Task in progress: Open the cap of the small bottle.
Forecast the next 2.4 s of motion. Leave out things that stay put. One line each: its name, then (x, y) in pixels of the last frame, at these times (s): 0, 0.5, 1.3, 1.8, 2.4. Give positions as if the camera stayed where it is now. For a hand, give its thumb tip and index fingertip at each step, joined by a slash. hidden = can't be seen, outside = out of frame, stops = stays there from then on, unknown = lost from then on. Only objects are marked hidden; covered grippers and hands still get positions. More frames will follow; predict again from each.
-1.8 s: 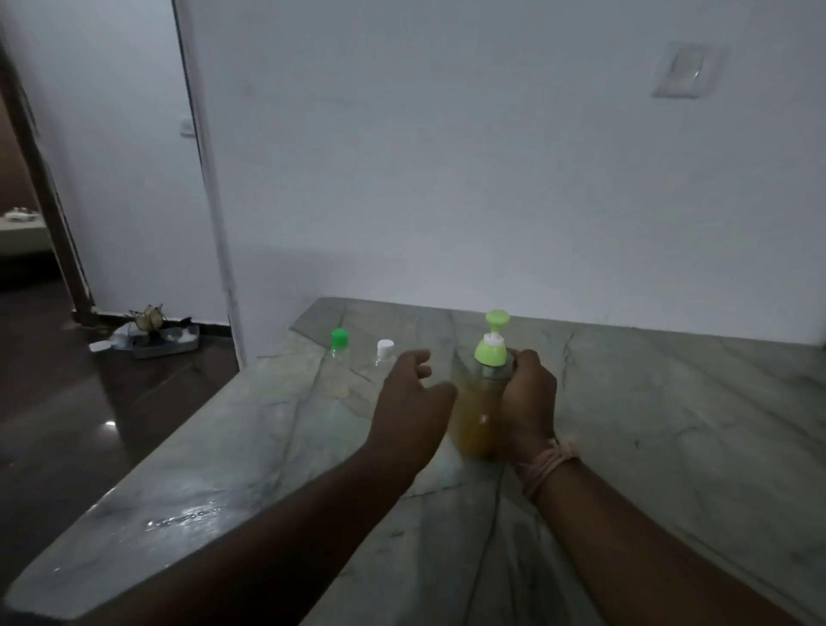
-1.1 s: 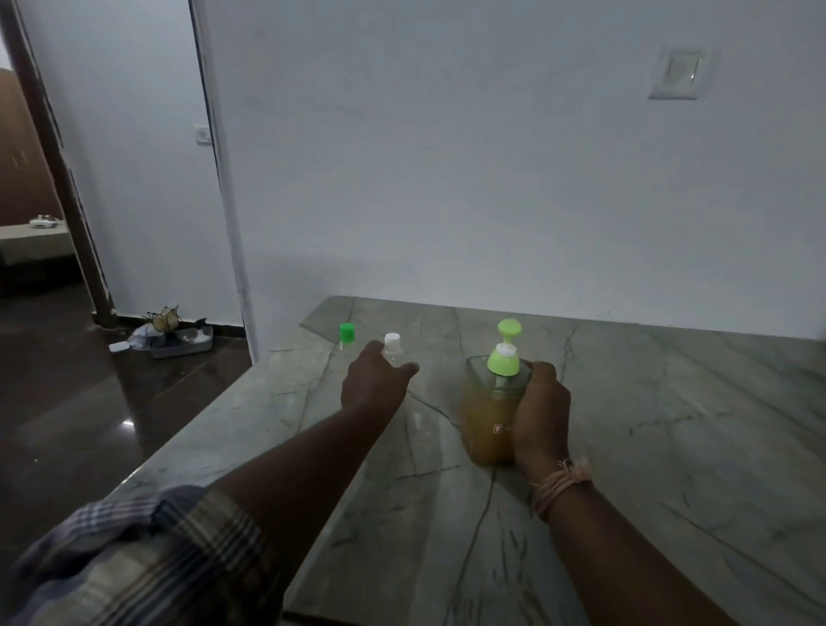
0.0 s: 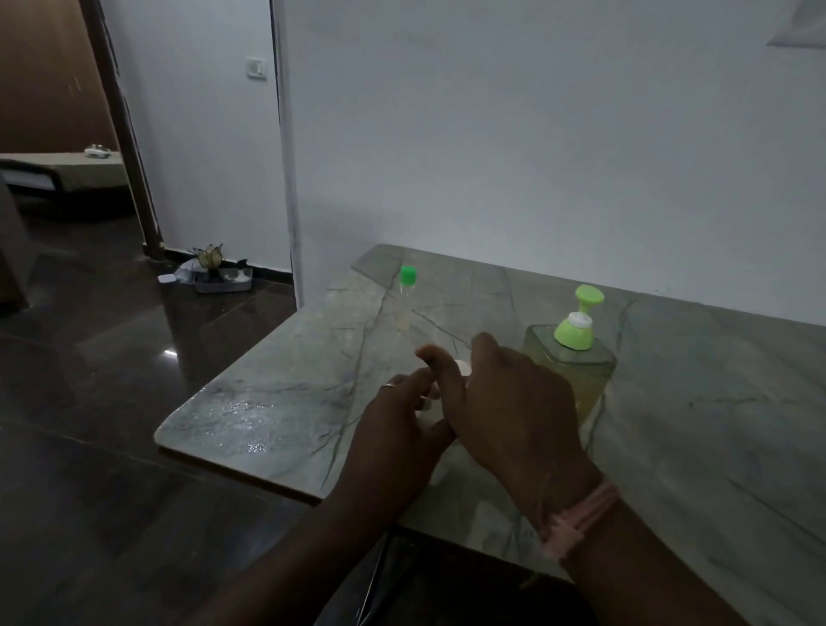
small clear plastic bottle: (438, 403) (426, 397) (404, 381) (394, 369) (395, 367)
small white bottle cap: (462, 368) hidden hidden (439, 327) (425, 364)
left hand: (467, 415)/(456, 370) (437, 410)/(438, 377) (414, 386)/(417, 364) (399, 374)/(409, 367) (401, 376)/(399, 363)
right hand: (428, 349)/(472, 368) (437, 334)/(470, 387) (410, 341)/(416, 330) (435, 334)/(420, 316) (425, 343)/(435, 330)

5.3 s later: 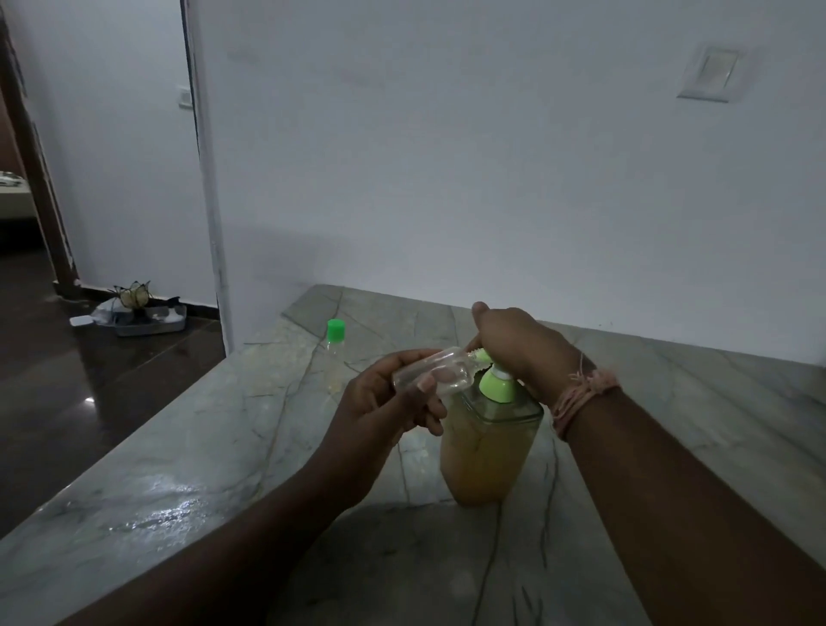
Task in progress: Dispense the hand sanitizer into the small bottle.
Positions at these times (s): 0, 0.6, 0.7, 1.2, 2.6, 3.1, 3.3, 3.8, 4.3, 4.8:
left hand: (430, 380)/(444, 359) (417, 371)/(445, 358) (417, 368)/(445, 355) (389, 354)/(437, 350) (406, 369)/(443, 356) (405, 366)/(442, 356) (408, 369)/(443, 355) stops
right hand: (493, 325)/(480, 333) (458, 284)/(454, 349) (459, 282)/(455, 348) (465, 290)/(453, 351) (492, 306)/(481, 306) (487, 307)/(477, 313) (478, 296)/(477, 305) (475, 284)/(475, 313) (482, 290)/(474, 307) (488, 307)/(478, 313)

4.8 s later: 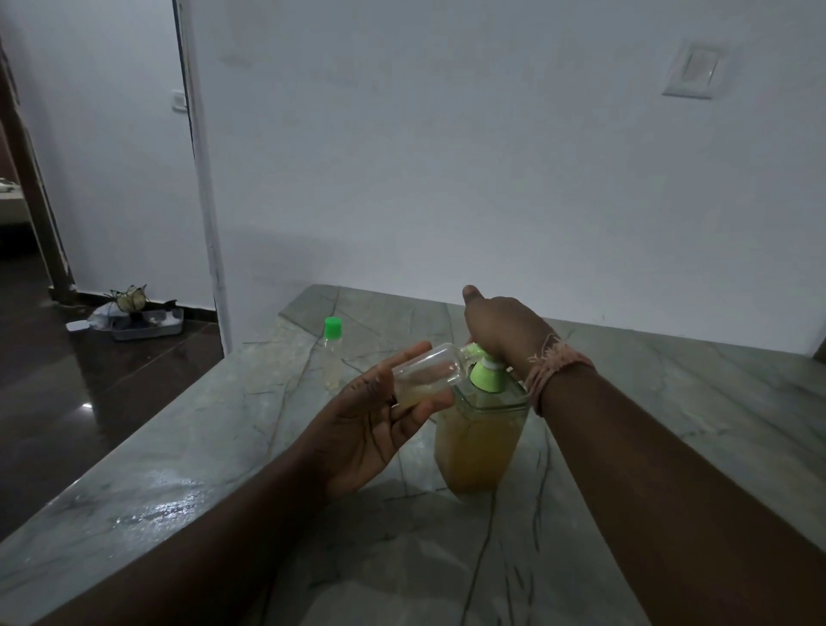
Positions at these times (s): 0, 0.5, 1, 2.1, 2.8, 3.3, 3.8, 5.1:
right hand: (480, 302)/(470, 308) (481, 303)/(475, 307) (464, 291)/(461, 303) (472, 299)/(463, 306) (476, 293)/(467, 298) (478, 297)/(460, 336) (491, 321)/(487, 316) (485, 311)/(475, 300)

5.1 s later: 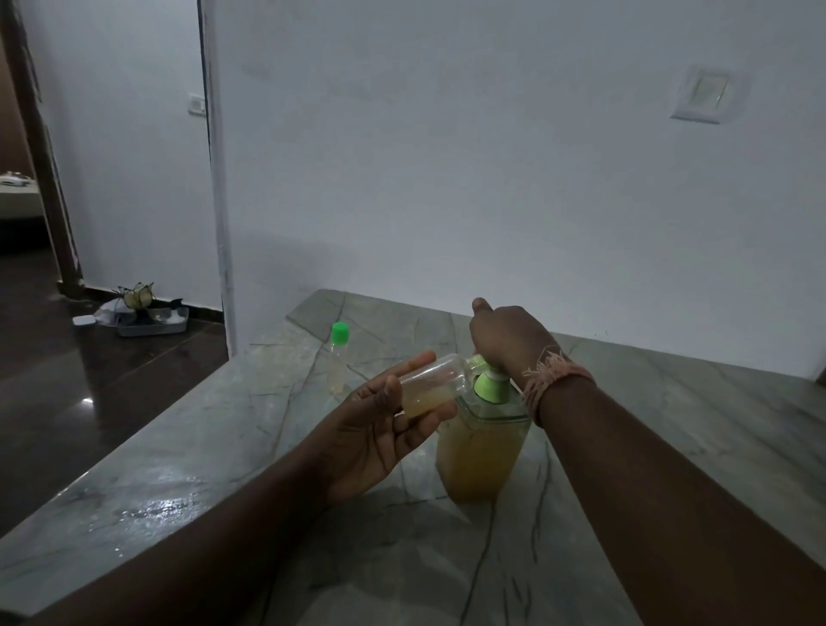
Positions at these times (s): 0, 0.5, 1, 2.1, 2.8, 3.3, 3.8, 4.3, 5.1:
right hand: (490, 322)/(481, 311) (485, 316)/(478, 308) (481, 307)/(476, 317) (477, 298)/(476, 327) (473, 304)/(469, 316) (472, 305)/(472, 320) (474, 305)/(469, 320) (469, 291)/(479, 325) (469, 298)/(473, 321)

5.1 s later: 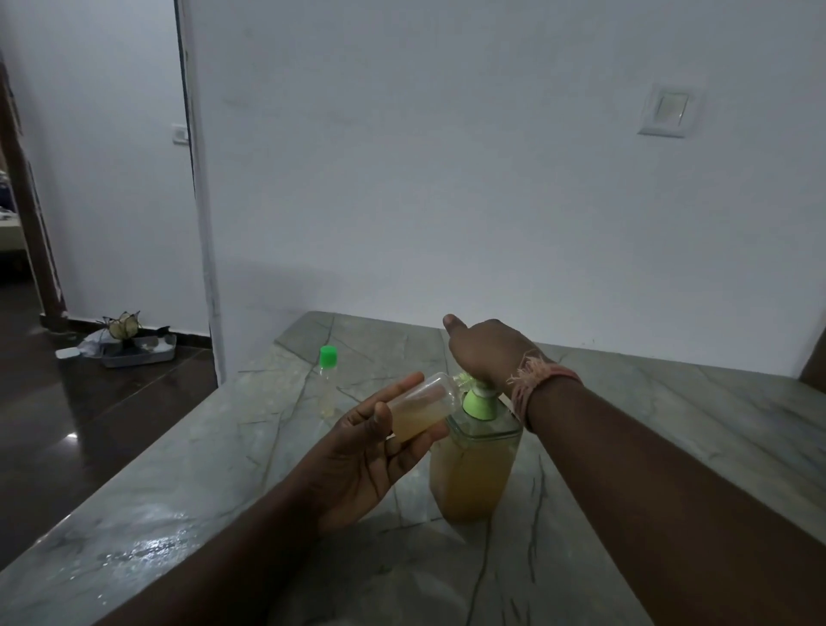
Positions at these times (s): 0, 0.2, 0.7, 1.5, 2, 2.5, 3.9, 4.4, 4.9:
left hand: (399, 406)/(429, 379) (401, 402)/(428, 378) (397, 402)/(428, 378) (398, 402)/(429, 376) (397, 410)/(422, 385) (401, 402)/(431, 398) stops
right hand: (453, 316)/(459, 338) (455, 309)/(458, 346) (467, 330)/(458, 338) (458, 309)/(458, 330) (456, 313)/(453, 335) (455, 314)/(453, 335) (487, 332)/(480, 346) (464, 318)/(463, 330) (466, 325)/(458, 323)

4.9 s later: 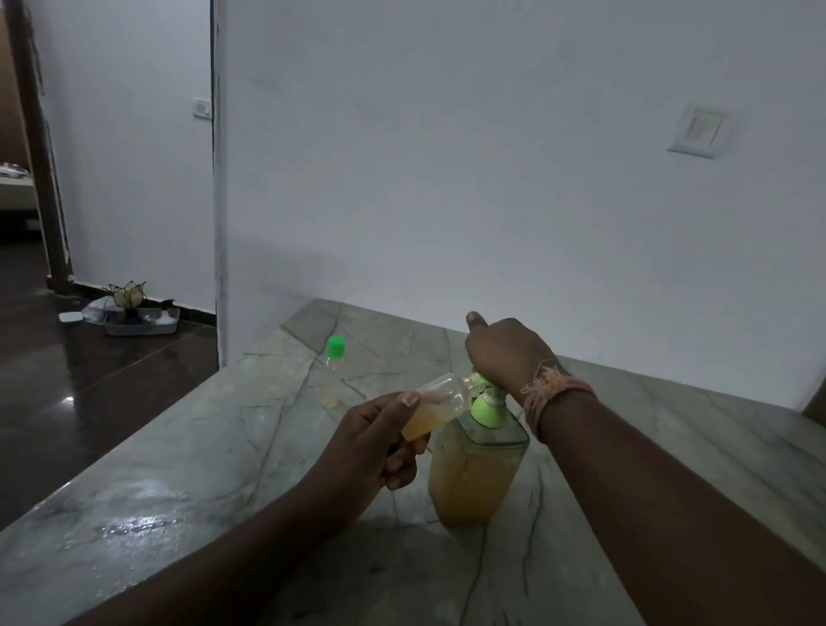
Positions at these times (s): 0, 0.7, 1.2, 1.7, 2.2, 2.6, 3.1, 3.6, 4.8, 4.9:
right hand: (479, 330)/(471, 327) (465, 327)/(480, 355) (465, 334)/(481, 361) (461, 322)/(479, 358) (461, 322)/(480, 352) (464, 321)/(479, 359) (462, 324)/(482, 355) (464, 317)/(482, 348) (465, 312)/(483, 348) (465, 321)/(478, 358)

